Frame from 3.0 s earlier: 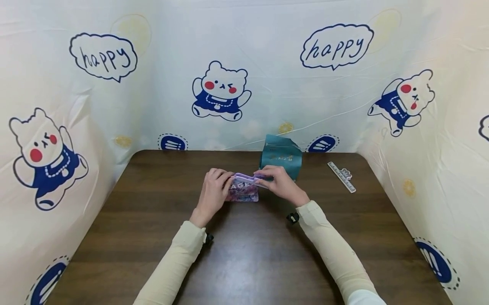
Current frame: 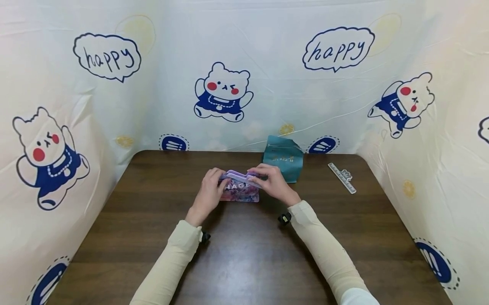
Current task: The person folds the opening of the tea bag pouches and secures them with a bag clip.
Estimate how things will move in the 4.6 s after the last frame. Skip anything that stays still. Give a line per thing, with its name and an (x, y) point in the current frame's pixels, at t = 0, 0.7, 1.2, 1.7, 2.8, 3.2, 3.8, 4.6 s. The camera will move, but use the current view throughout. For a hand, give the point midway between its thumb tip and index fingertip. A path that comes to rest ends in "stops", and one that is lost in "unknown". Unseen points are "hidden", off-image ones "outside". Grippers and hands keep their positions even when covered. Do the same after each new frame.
pink and purple tea pouch: (240, 189) (239, 189) (239, 189) (239, 189) (233, 170) stops
purple bag clip: (239, 176) (236, 175) (235, 175) (235, 176) (230, 157) (231, 156) (232, 154) (237, 154)
left hand: (221, 178) (221, 178) (220, 177) (220, 179) (217, 160) (219, 159) (224, 152) (263, 139)
right hand: (241, 176) (238, 175) (238, 175) (233, 178) (227, 160) (228, 160) (232, 157) (275, 140)

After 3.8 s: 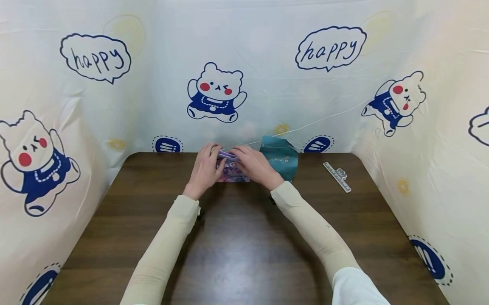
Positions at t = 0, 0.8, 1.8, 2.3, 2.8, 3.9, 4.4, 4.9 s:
teal tea pouch: (279, 158) (275, 160) (276, 161) (277, 162) (280, 169) (263, 184) stops
left hand: (218, 153) (257, 139) (266, 142) (268, 142) (269, 150) (248, 169) (247, 171) (253, 168)
right hand: (226, 158) (269, 140) (278, 146) (280, 145) (283, 151) (263, 168) (266, 170) (271, 172)

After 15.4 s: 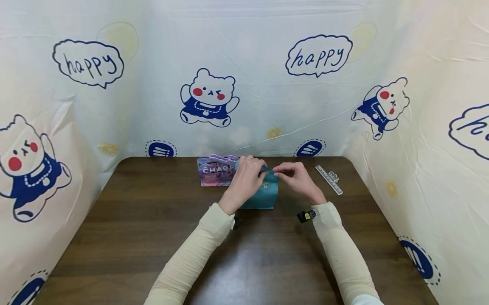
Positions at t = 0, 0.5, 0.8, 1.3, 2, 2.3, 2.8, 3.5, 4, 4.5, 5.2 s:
right hand: (267, 174) (267, 174) (264, 173) (264, 173) (262, 175) (261, 175) (261, 177) (258, 175) stops

